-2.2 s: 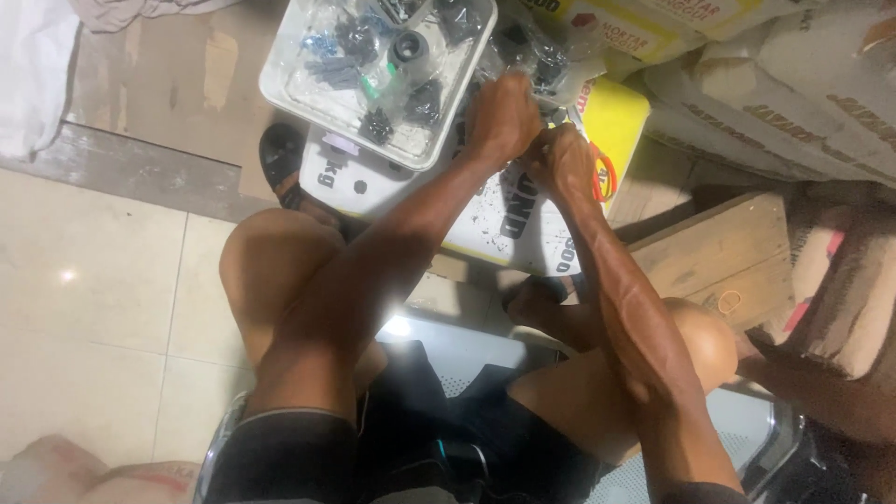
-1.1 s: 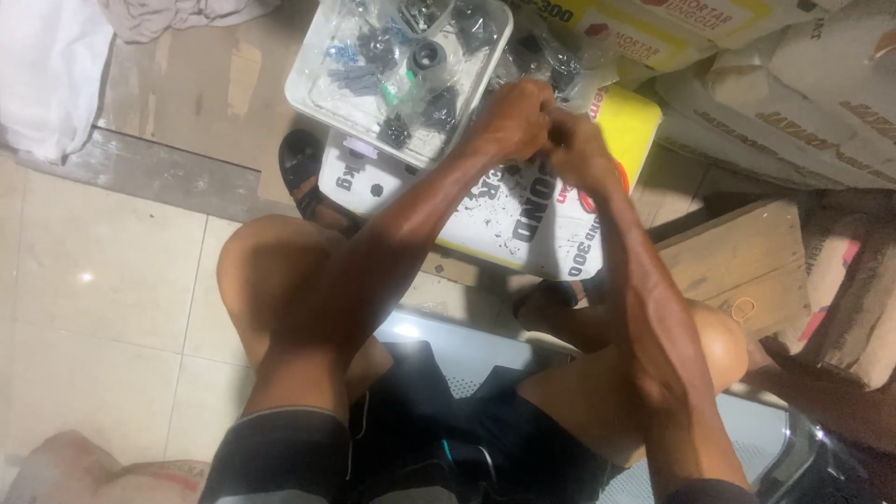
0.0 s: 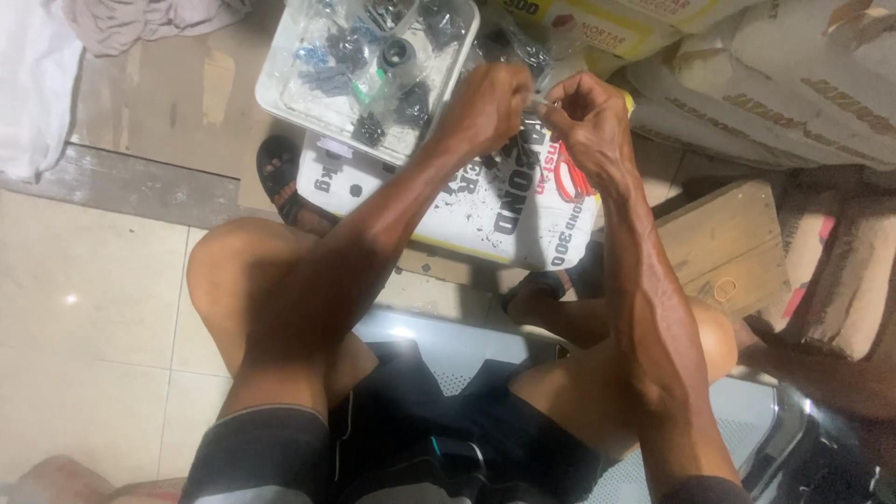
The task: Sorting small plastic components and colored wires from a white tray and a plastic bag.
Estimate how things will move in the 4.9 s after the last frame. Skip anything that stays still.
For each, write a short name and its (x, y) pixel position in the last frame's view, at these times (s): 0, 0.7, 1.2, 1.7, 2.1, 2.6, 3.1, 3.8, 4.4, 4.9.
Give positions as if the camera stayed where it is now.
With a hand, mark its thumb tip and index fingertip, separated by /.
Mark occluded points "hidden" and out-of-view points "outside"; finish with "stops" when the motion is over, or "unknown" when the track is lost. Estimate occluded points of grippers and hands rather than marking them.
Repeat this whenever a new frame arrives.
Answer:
small clear plastic bag: (536, 105) (537, 93) (542, 98) (546, 103) (553, 98) (557, 90) hidden hidden hidden hidden
left hand: (515, 87)/(526, 107) (525, 88)/(520, 95) (523, 91)/(520, 96) (536, 113)/(534, 126) (532, 105)/(533, 114) (551, 84)/(551, 92) (511, 101)/(515, 114) (529, 55)/(532, 68) (560, 87)/(548, 120) (518, 107)/(525, 120)
right hand: (544, 106)/(551, 105) (530, 137)/(542, 156) (505, 140)/(503, 145) (578, 111)/(578, 104) (573, 99)/(573, 97) (554, 92)/(560, 91) (567, 160)/(558, 159) (553, 130)/(552, 140) (544, 128)/(543, 140) (531, 136)/(530, 144)

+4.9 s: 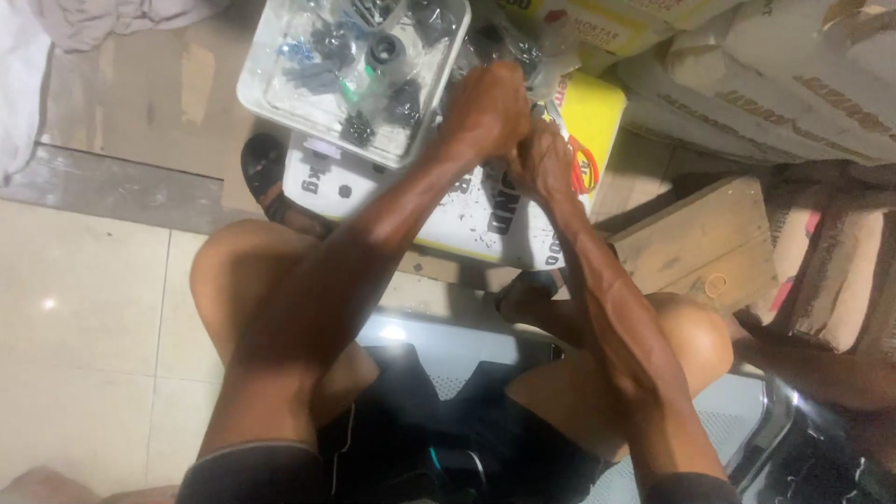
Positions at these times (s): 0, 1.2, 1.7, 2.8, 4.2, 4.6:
small clear plastic bag: hidden (547, 117) hidden hidden (554, 78) (552, 122)
left hand: (507, 109)/(515, 122) (543, 140)/(542, 138) (498, 157)/(505, 158) (512, 84)/(522, 94) (550, 89)/(542, 69) (536, 110)/(542, 125)
right hand: (520, 136)/(519, 145) (555, 121)/(551, 114) (570, 147)/(565, 141) (490, 146)/(489, 149) (568, 112)/(569, 111) (560, 140)/(562, 137)

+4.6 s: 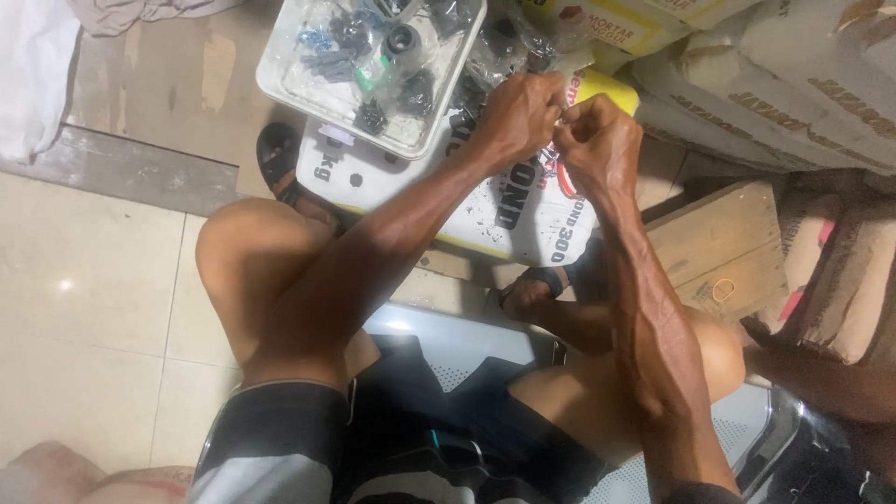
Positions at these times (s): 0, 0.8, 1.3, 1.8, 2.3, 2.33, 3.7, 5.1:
small clear plastic bag: (563, 112) hidden hidden (580, 101) (570, 101) (563, 105) hidden (547, 70)
left hand: (546, 100)/(552, 114) (507, 62)/(519, 71) (528, 68)/(532, 80) (574, 108)/(555, 127) (544, 94)/(548, 111) (543, 98)/(545, 113) (509, 91)/(527, 97) (532, 75)/(541, 84)
right hand: (570, 129)/(572, 126) (523, 138)/(515, 144) (491, 146)/(491, 159) (600, 120)/(609, 118) (590, 110)/(590, 105) (585, 112)/(584, 110) (574, 153)/(560, 152) (556, 98)/(559, 102)

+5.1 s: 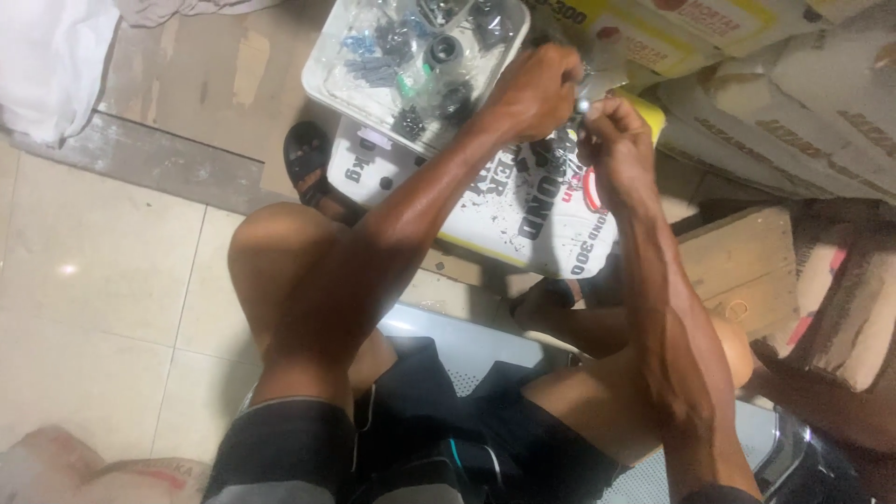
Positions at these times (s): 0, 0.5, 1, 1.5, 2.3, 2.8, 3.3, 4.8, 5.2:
small clear plastic bag: (582, 87) (608, 104) (584, 128) (577, 131) hidden hidden hidden hidden hidden
left hand: (568, 91)/(577, 100) (590, 107)/(588, 117) (568, 128)/(569, 139) (558, 127)/(564, 128) (570, 119)/(558, 143) (591, 74)/(591, 101) (605, 75)/(589, 96) (593, 122)/(589, 121) (574, 140)/(583, 110)
right hand: (589, 114)/(593, 118) (637, 120)/(643, 112) (591, 133)/(598, 137) (578, 147)/(578, 155) (597, 187)/(582, 183) (571, 155)/(563, 177) (544, 142)/(545, 153) (595, 138)/(608, 145) (585, 154)/(587, 158)

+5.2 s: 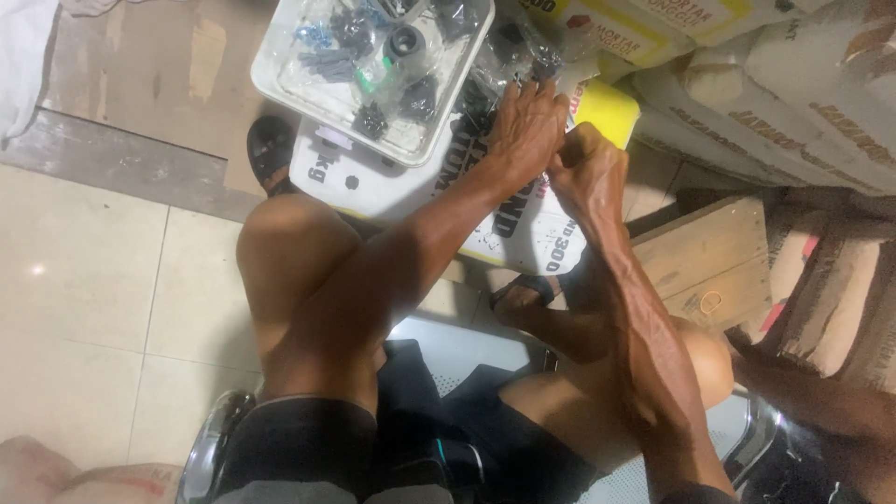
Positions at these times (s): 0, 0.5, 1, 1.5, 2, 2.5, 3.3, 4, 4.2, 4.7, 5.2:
left hand: (550, 131)/(558, 100) (544, 69)/(550, 80) (569, 77)/(551, 93) (530, 114)/(526, 134) (561, 81)/(555, 111) (559, 92)/(553, 117) (585, 79)/(584, 90) (540, 91)/(534, 81) (532, 69)/(537, 91) (557, 27)/(563, 38) (565, 72)/(574, 92)
right hand: (559, 147)/(561, 152) (564, 160)/(554, 175) (506, 142)/(513, 152) (513, 143)/(519, 154) (614, 112)/(615, 103) (587, 103)/(592, 111) (612, 104)/(610, 105) (567, 155)/(564, 159) (557, 158)/(544, 157) (496, 116)/(500, 124) (580, 126)/(578, 115)

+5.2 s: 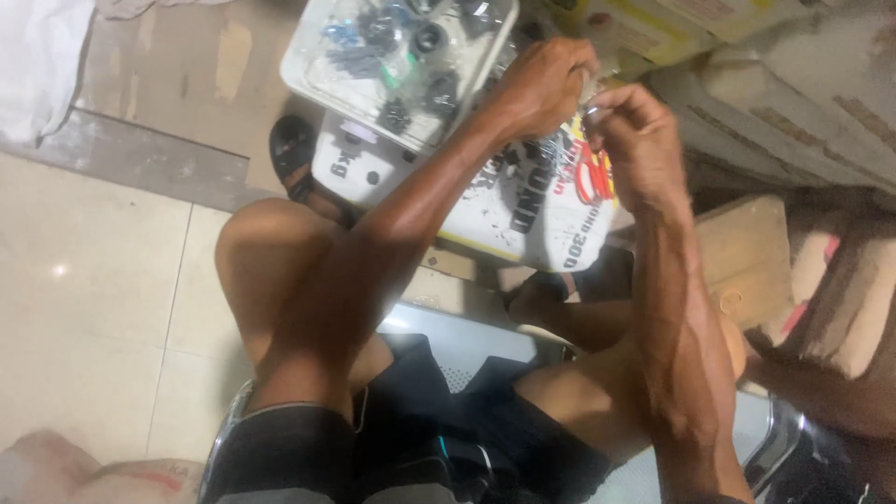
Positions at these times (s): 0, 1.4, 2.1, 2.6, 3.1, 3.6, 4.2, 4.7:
small clear plastic bag: (589, 87) (589, 88) (579, 126) (582, 123) (586, 120) (589, 117) (587, 117) (570, 114)
left hand: (581, 66)/(590, 87) (607, 89)/(587, 73) (577, 100)/(570, 109) (507, 146)/(516, 151) (512, 167)/(516, 167) (575, 101)/(573, 102) (576, 97)/(578, 98) (564, 104)/(570, 105)
right hand: (596, 120)/(594, 108) (613, 105)/(627, 105) (588, 141)/(595, 142) (586, 160)/(576, 165) (584, 167)/(575, 159) (609, 135)/(608, 119) (602, 130)/(599, 121) (570, 118)/(572, 105)

